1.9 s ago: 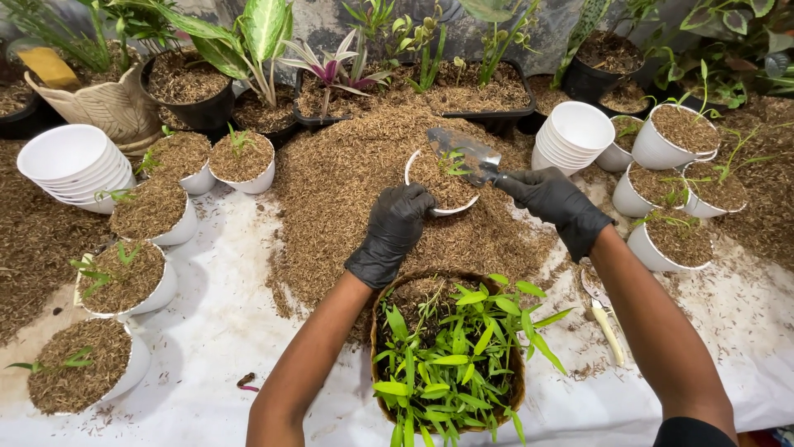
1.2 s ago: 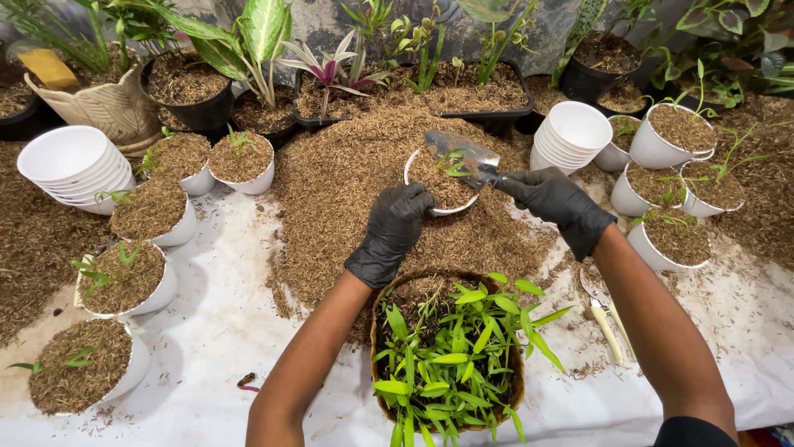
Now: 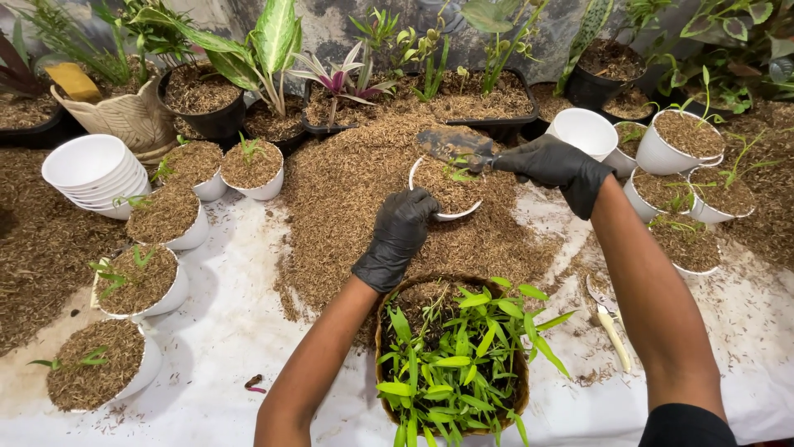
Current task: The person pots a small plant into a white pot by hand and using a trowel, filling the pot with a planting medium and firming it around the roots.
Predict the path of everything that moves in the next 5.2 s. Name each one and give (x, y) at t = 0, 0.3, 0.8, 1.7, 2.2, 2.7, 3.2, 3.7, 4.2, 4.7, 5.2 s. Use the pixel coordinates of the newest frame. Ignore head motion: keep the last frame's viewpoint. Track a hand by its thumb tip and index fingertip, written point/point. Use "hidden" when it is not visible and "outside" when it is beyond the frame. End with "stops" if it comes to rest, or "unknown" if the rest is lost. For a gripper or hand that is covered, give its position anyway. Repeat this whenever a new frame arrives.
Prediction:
metal garden trowel: (468, 151) (482, 166) (484, 178) (554, 220) (527, 239) (532, 173) (510, 151) (487, 155) (469, 159) (465, 158) (486, 166)
right hand: (496, 157)/(500, 162) (505, 182)/(509, 187) (499, 203)/(502, 203) (557, 237)/(567, 240) (521, 255)/(528, 259) (527, 196)/(534, 196) (525, 182)/(530, 179) (507, 177)/(514, 181) (490, 180)/(496, 176) (493, 176)/(497, 170) (501, 198)/(508, 193)

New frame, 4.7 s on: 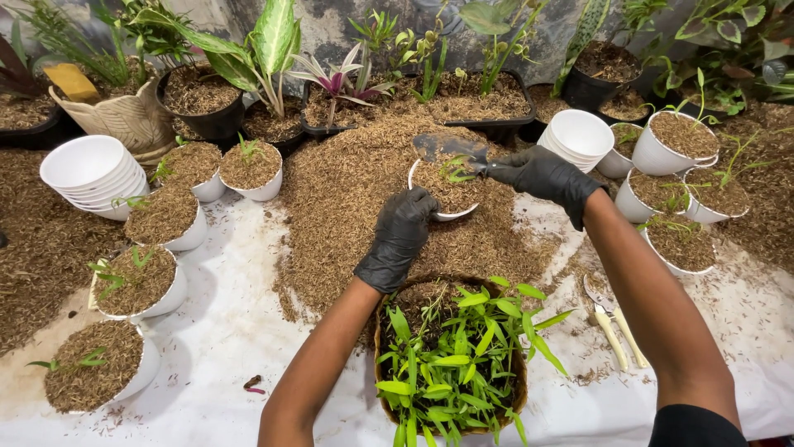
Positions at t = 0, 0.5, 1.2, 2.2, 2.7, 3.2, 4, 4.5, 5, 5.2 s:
metal garden trowel: (462, 155) (481, 163) (489, 179) (488, 180) (489, 188) (496, 227) (516, 234) (538, 251) (536, 258) (549, 250)
right hand: (489, 173)/(493, 168) (497, 194)/(504, 190) (498, 213)/(507, 207) (503, 209)/(507, 208) (503, 221)/(507, 217) (520, 260)/(520, 253) (537, 270)/(536, 258) (538, 273)/(547, 268) (542, 275)/(544, 276) (560, 266)/(561, 274)

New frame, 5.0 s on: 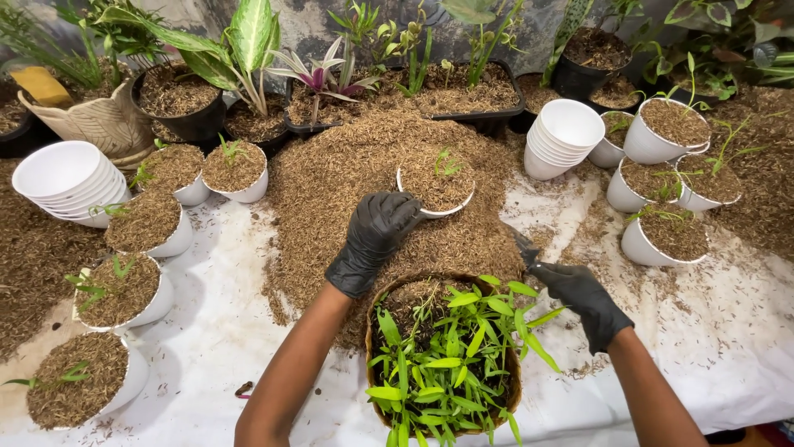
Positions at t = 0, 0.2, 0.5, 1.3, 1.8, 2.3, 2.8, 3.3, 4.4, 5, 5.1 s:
metal garden trowel: (526, 250) (539, 242) (552, 222) (525, 178) (515, 151) (482, 167) (471, 167) (475, 165) (472, 166) (483, 191) (504, 192)
left hand: (419, 211)/(415, 202) (418, 206)/(417, 196) (429, 211)/(421, 201) (435, 216)/(423, 212) (420, 207)/(419, 197) (421, 207)/(420, 199) (422, 205)/(419, 202) (424, 205)/(420, 202) (429, 208)/(424, 205) (435, 208)/(428, 208) (432, 212)/(429, 211)
right hand: (532, 266)/(535, 268) (550, 257)/(551, 266) (563, 250)/(558, 246) (516, 207)/(532, 201) (527, 183)/(537, 181) (502, 189)/(507, 186) (491, 188)/(494, 181) (491, 193)/(497, 189) (488, 191)/(496, 190) (500, 224)/(505, 221) (515, 227)/(522, 225)

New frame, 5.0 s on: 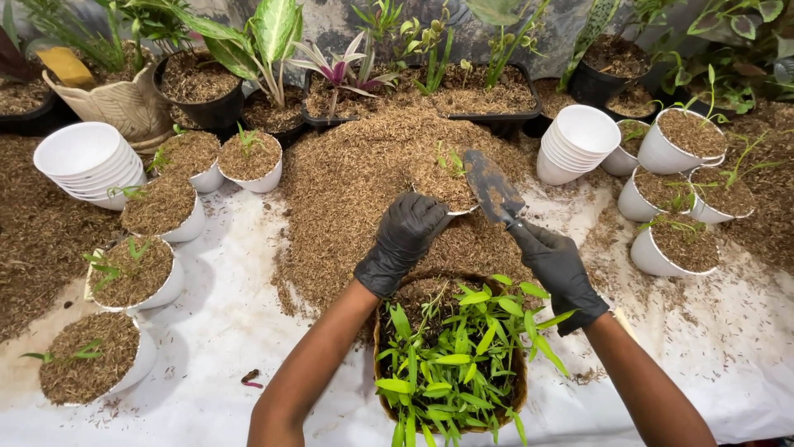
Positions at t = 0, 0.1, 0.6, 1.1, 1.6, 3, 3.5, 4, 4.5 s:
metal garden trowel: (496, 196) (517, 198) (546, 249) (551, 224) (526, 166) (499, 209) (486, 233) (488, 237) (509, 213)
left hand: (447, 211)/(441, 210) (444, 215)/(442, 214) (426, 206)/(427, 195) (432, 211)/(430, 199) (451, 215)/(437, 214) (450, 213)/(439, 210) (442, 212)/(436, 210) (434, 214)/(433, 199) (433, 211)/(436, 197)
right hand: (512, 230)/(517, 227) (527, 233)/(534, 232) (545, 268)/(558, 268) (552, 243)/(563, 243) (546, 204)/(562, 192) (521, 245)/(524, 236) (523, 272)/(518, 259) (523, 277)/(518, 265) (531, 253)/(530, 244)

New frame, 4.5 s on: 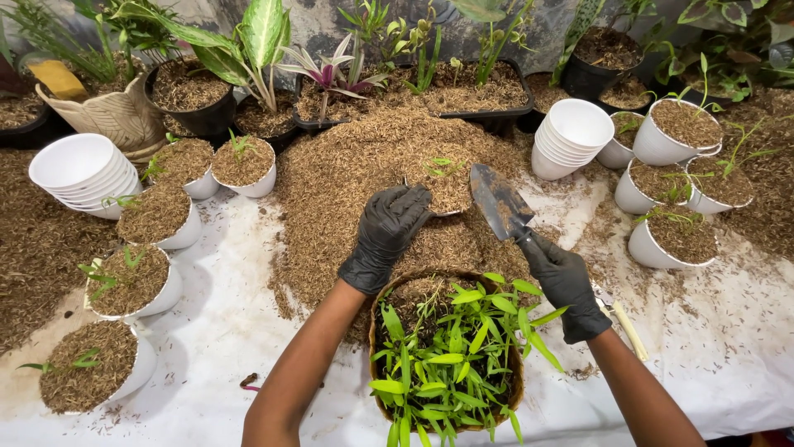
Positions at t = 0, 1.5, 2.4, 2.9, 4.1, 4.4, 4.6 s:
metal garden trowel: (505, 209) (490, 175) (500, 213) (460, 225) (521, 242) stops
left hand: (428, 209)/(430, 194) (442, 214)/(429, 163) (433, 223)/(421, 174) (414, 207)/(402, 166) (431, 213)/(403, 193) stops
right hand: (528, 248)/(527, 239) (514, 198)/(517, 192) (521, 244)/(528, 237) (494, 257)/(497, 243) (527, 268)/(533, 263) stops

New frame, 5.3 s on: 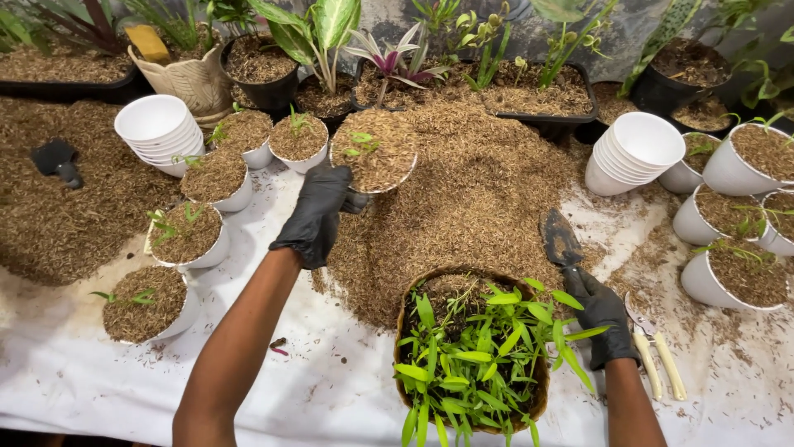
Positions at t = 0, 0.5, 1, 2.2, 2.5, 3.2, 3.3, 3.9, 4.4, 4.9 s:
white pot with seedling: (373, 153) (283, 190) (284, 198) (277, 190) stops
left hand: (350, 175)/(342, 166) (262, 203)/(258, 199) (259, 209)/(259, 209) (271, 210)/(264, 204) (269, 206)/(259, 201) (269, 210)/(268, 209) (269, 208)/(269, 207) (341, 245)/(319, 230) (351, 241)/(324, 229) (351, 247)/(327, 228)

